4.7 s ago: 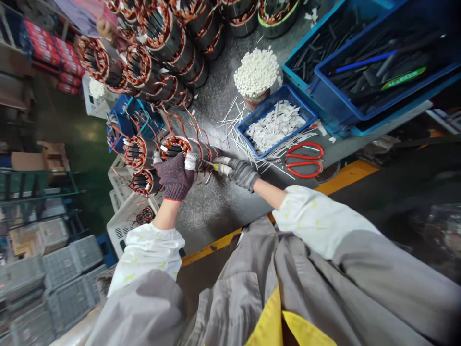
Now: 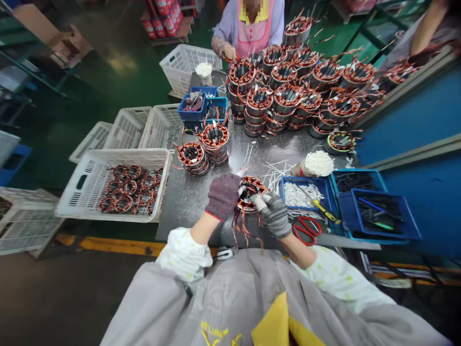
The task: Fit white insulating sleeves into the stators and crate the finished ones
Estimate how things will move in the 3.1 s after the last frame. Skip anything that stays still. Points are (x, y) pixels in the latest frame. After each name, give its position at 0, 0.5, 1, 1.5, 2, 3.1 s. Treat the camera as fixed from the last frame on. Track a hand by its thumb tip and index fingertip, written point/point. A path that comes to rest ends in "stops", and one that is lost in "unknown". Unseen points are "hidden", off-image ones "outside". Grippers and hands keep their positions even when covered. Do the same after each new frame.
left hand: (242, 187)/(241, 178) (240, 190)/(236, 179) (254, 186)/(257, 179) (264, 182)/(260, 176) (276, 181)/(273, 179) (254, 185)/(253, 181)
right hand: (258, 197)/(254, 199) (241, 181)/(244, 180) (292, 177)/(286, 180) (378, 194)/(373, 194) (346, 170)/(355, 174) (281, 180)/(275, 178)

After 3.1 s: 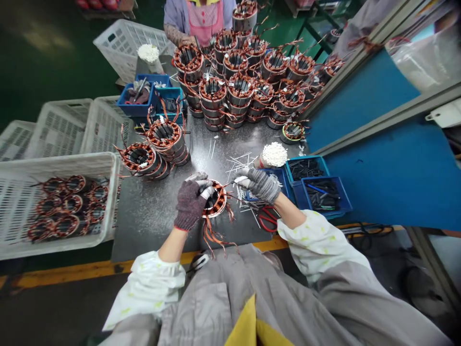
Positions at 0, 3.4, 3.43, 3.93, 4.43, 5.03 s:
copper-wound stator: (212, 198) (156, 202) stops
right hand: (236, 181)/(231, 179) (288, 170)/(288, 167) (280, 176)/(279, 173) (244, 199)/(245, 197) (242, 196)/(237, 193) (240, 197)/(235, 192)

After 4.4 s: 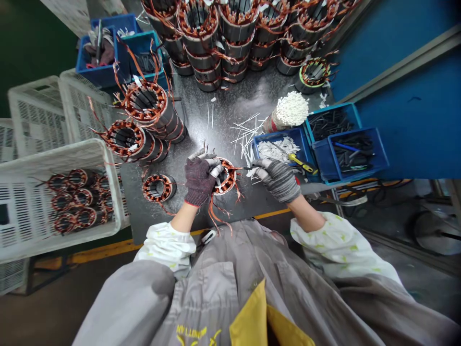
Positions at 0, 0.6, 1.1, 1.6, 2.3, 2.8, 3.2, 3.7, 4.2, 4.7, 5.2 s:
copper-wound stator: (223, 176) (223, 178) (222, 177) (223, 176) (224, 177) (222, 179) (213, 176) (214, 179) stops
left hand: (218, 167)/(218, 164) (220, 167)/(219, 164) (219, 167)/(218, 164) (219, 167)/(218, 165) (218, 167)/(217, 164) (218, 167)/(217, 165) (218, 188)/(219, 177) (213, 182)/(220, 179) (225, 192)/(222, 171) (207, 177)/(203, 169) (232, 194)/(225, 182)
right hand: (253, 169)/(246, 166) (251, 170)/(244, 165) (244, 178)/(241, 174) (251, 178)/(253, 177) (246, 174)/(239, 173) unknown

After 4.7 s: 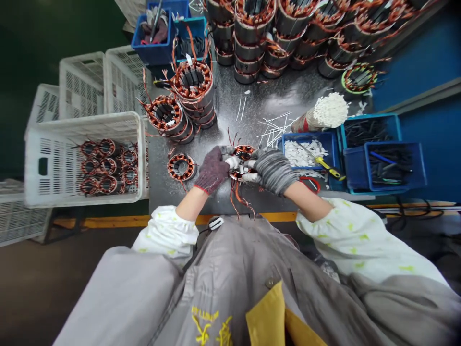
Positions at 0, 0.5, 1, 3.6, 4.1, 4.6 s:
copper-wound stator: (243, 163) (242, 166) (174, 165) stops
copper-wound stator: hidden hidden (241, 167) (241, 167) (162, 163) (161, 161)
left hand: (235, 160)/(232, 153) (255, 182)/(249, 169) (193, 175)/(184, 173) (253, 181)/(248, 175) (184, 171)/(173, 165) (235, 173)/(233, 168)
right hand: (243, 176)/(247, 168) (275, 153)/(260, 163) (269, 165)/(262, 166) unknown

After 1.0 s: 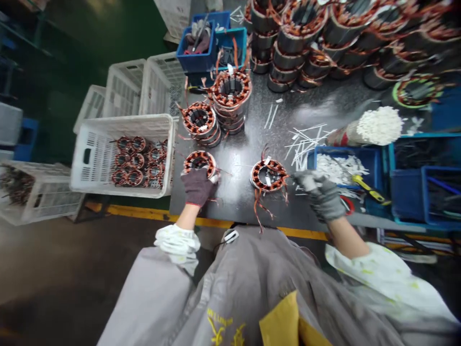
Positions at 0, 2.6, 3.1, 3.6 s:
copper-wound stator: (269, 175) (268, 174) (190, 162) (189, 160)
left hand: (217, 177)/(208, 174) (279, 191)/(273, 184) (211, 172)/(200, 166) (260, 180)/(257, 175)

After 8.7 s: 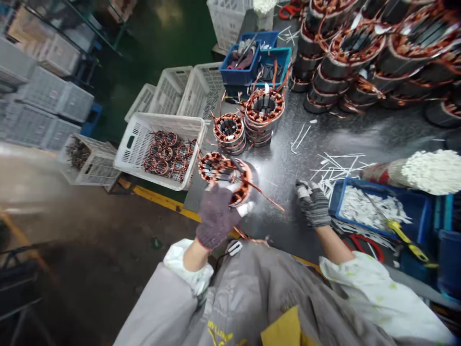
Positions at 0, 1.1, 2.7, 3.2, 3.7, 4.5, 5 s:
copper-wound stator: (233, 181) (204, 130) (221, 103) stops
stack of copper-wound stators: (230, 132) hidden (279, 191) (275, 193) (284, 197) (275, 191) (280, 191)
left hand: (249, 201)/(238, 186) (214, 148)/(208, 140) (288, 205)/(275, 194) (266, 204)/(266, 199) (265, 195)/(273, 181) (271, 180)/(273, 168) (272, 179)/(273, 167)

